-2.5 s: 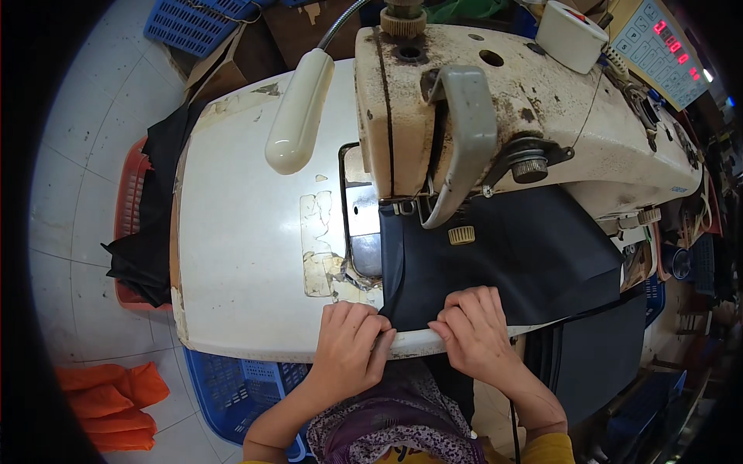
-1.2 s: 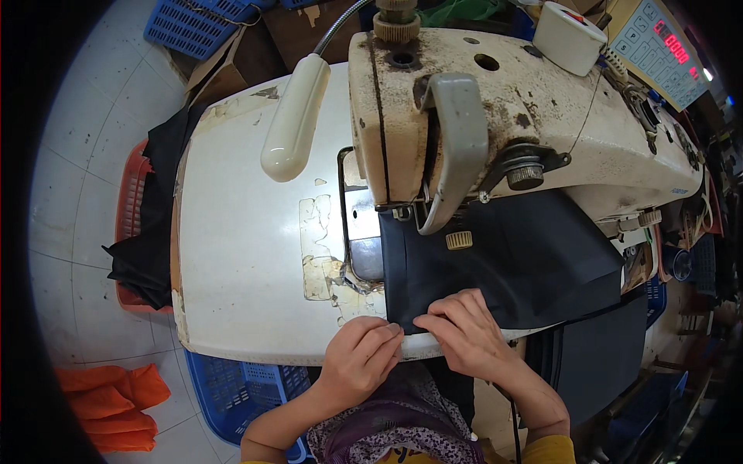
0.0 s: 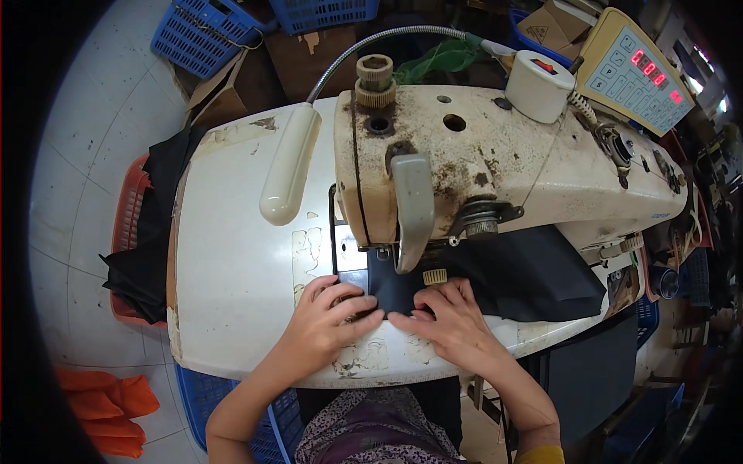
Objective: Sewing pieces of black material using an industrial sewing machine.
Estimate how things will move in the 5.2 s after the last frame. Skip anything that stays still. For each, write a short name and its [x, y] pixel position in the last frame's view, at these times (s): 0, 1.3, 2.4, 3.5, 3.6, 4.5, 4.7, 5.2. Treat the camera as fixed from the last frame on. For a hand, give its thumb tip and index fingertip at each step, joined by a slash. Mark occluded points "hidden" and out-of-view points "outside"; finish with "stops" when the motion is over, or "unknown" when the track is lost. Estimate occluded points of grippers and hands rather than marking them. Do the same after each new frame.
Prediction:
black fabric piece: [499, 273] [525, 248] [152, 230] stops
black fabric piece: [586, 377] [586, 377] [592, 369] [608, 375] [591, 347] [486, 322] [476, 309] [480, 310]
left hand: [350, 333]/[379, 316] [351, 198]/[356, 186] [141, 268]/[124, 251] [359, 365]/[361, 350] [454, 403]/[452, 383] [439, 411]/[454, 377] [425, 374]/[423, 330] [371, 289]/[365, 260]
right hand: [417, 321]/[394, 321] [589, 265]/[602, 242] [558, 365]/[567, 368] [605, 369]/[611, 361] [528, 344]/[534, 340] [451, 335]/[460, 292] [456, 331]/[465, 291] [403, 279]/[411, 254]

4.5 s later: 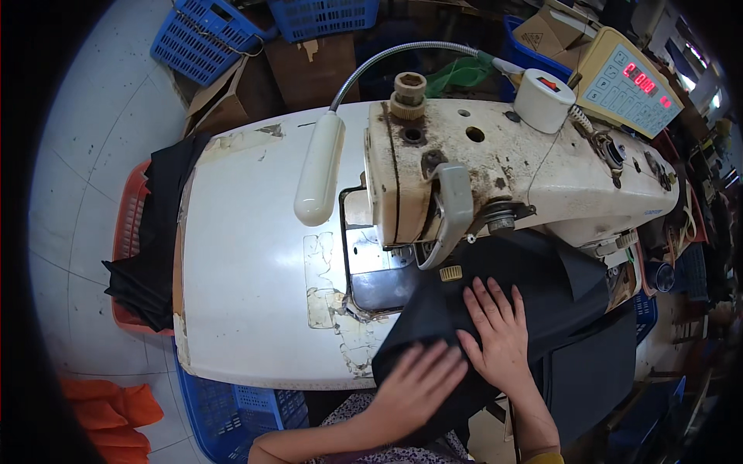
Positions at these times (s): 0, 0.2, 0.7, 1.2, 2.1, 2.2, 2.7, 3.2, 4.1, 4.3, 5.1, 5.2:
black fabric piece: [493, 319] [483, 307] [488, 307] [489, 305] [488, 309] [488, 309] [486, 308] [488, 310] [492, 308] [492, 308] [491, 303] [483, 303]
left hand: [450, 408]/[464, 374] [435, 372]/[433, 329] [381, 291]/[376, 264] [361, 295]/[373, 279] [371, 284]/[361, 282] [369, 287]/[359, 287] [361, 293]/[351, 292] [377, 292]/[371, 289] [378, 289]/[373, 270] [397, 328]/[393, 299] [388, 298]/[389, 268] [386, 298]/[386, 269]
right hand: [459, 334]/[466, 292] [464, 329]/[471, 290] [411, 281]/[418, 257] [430, 282]/[420, 268] [428, 306]/[385, 276] [422, 308]/[382, 278] [424, 309]/[392, 274] [423, 309]/[397, 281] [422, 313]/[396, 287] [422, 313]/[398, 284] [432, 281]/[412, 252] [480, 271]/[480, 239]

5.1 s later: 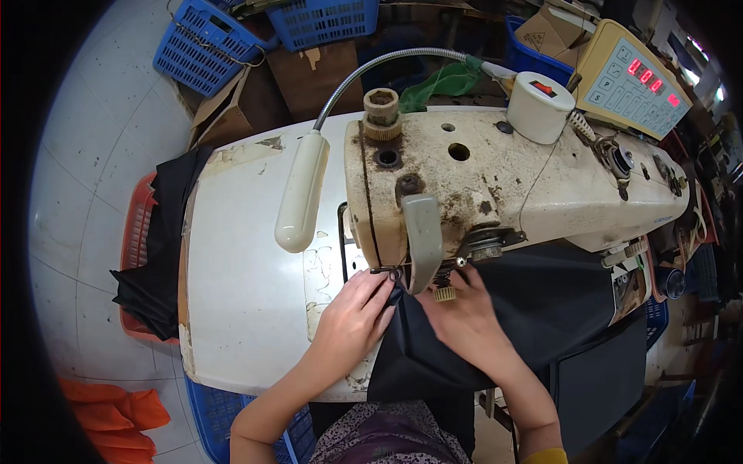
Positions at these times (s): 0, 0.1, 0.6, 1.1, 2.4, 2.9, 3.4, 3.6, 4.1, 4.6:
black fabric piece: [493, 319] [486, 318] [484, 324] [484, 320] [488, 315] [488, 317] [489, 314] [490, 312] [494, 305] [496, 302]
left hand: [391, 311]/[391, 281] [388, 311]/[388, 282] [387, 303]/[387, 276] [385, 309]/[390, 287] [401, 404]/[405, 368] [394, 401]/[403, 368] [395, 402]/[403, 366] [394, 387]/[400, 351] [392, 347]/[396, 308] [392, 337]/[392, 299]
right hand: [435, 294]/[414, 266] [485, 284]/[484, 251] [591, 280]/[611, 251] [599, 291]/[605, 261] [431, 410]/[419, 401] [424, 412]/[414, 403] [429, 410]/[419, 402] [433, 394]/[417, 387] [433, 353]/[414, 346] [425, 346]/[417, 324]

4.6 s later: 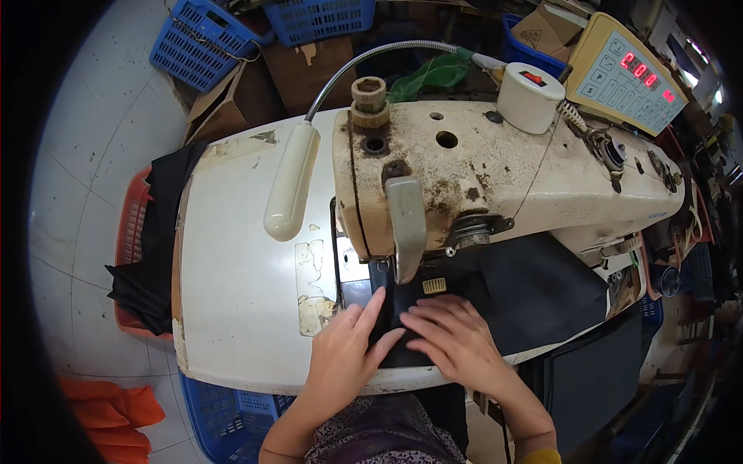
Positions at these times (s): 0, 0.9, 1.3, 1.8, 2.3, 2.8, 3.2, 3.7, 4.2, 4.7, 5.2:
black fabric piece: [488, 296] [477, 302] [479, 301] [478, 299] [486, 292] [489, 271] [503, 264] [511, 260] [492, 244] [156, 225] [153, 238]
left hand: [382, 331]/[382, 293] [379, 375]/[375, 368] [374, 379]/[384, 368] [379, 384]/[393, 371] [356, 364]/[389, 351] [349, 321]/[380, 302] [343, 286]/[373, 268] [343, 267]/[360, 248] [343, 169]/[339, 144] [152, 300]/[134, 289] [177, 301]/[155, 276]
right hand: [416, 340]/[407, 318] [415, 371]/[405, 368] [414, 372]/[393, 369] [418, 371]/[404, 365] [420, 351]/[398, 350] [512, 305]/[500, 292] [599, 269]/[608, 245] [592, 269]/[601, 247] [592, 268]/[601, 248] [596, 264]/[604, 246] [582, 347]/[590, 338]

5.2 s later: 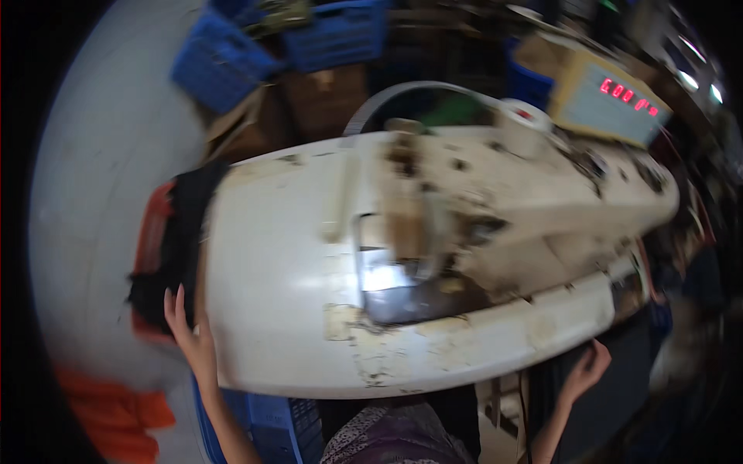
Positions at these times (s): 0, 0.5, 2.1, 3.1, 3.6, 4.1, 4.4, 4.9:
black fabric piece: [606, 389] [608, 384] [486, 330] [483, 322] [484, 322] [485, 324] [486, 322] [490, 318]
left hand: [198, 311]/[178, 287] [283, 316]/[282, 291] [428, 366]/[424, 332] [363, 318]/[378, 299] [354, 325]/[365, 305] [374, 304]/[366, 302] [386, 305]/[382, 303] [386, 303]/[379, 298]
right hand: [588, 351]/[595, 342] [569, 380]/[575, 381] [462, 326]/[467, 295] [428, 305]/[404, 288] [428, 325]/[392, 296] [430, 323]/[390, 296] [428, 321]/[395, 296] [429, 320]/[404, 302]

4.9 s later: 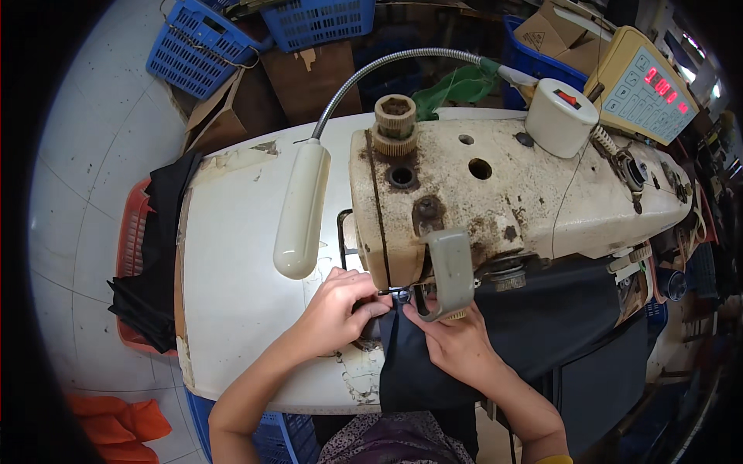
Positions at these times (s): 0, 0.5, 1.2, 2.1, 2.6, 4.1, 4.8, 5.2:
left hand: [382, 310]/[375, 305] [390, 304]/[380, 286] [397, 343]/[394, 314] [393, 319]/[399, 293] [390, 311]/[396, 288] [407, 408]/[408, 382] [402, 404]/[408, 368] [401, 371]/[405, 332]
right hand: [430, 328]/[403, 309] [428, 331]/[409, 309] [430, 329]/[403, 303] [596, 282]/[618, 258] [599, 282]/[618, 252] [436, 416]/[422, 406] [430, 411]/[418, 402] [433, 378]/[415, 368]

